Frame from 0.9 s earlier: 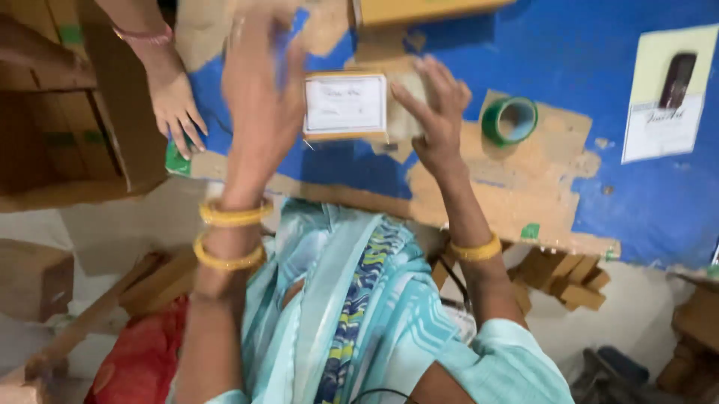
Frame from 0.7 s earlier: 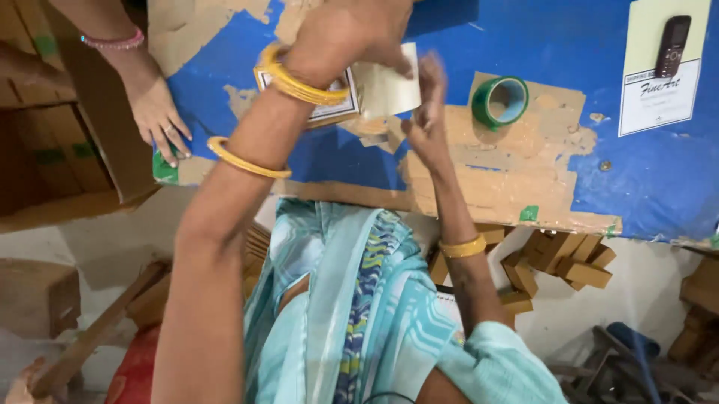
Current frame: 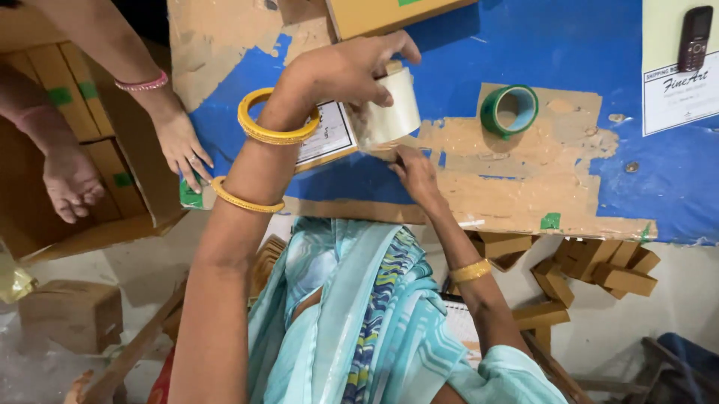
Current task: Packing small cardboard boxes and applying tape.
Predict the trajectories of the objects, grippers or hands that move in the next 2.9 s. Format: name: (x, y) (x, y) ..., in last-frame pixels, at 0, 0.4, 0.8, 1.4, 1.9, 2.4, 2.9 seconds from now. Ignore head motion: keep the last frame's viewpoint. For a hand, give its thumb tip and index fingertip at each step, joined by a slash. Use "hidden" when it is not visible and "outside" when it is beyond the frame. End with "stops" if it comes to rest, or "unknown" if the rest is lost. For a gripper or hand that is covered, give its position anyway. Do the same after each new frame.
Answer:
small cardboard box with white label: (322, 135) (322, 135) (322, 135) (296, 137) (176, 10) outside outside
roll of clear packing tape: (389, 107) (389, 108) (394, 77) outside outside (51, 135) (329, 188)
long cardboard box with green tape: (395, 13) (395, 13) (395, 13) (395, 13) (395, 13) (395, 13) (416, 12)
small cutting blade: (395, 151) (412, 135) hidden hidden hidden (396, 160) (396, 160)
left hand: (387, 105)/(406, 67) (411, 73)/(405, 96) (407, 44)/(401, 59) outside (83, 206)/(99, 152) (70, 237)/(47, 196) (311, 206)/(303, 172)
right hand: (389, 168)/(394, 155) (393, 125)/(393, 111) (395, 160)/(394, 153) (308, 180)/(342, 113) (221, 94)/(238, 2) (314, 73)/outside (361, 80)/(349, 19)

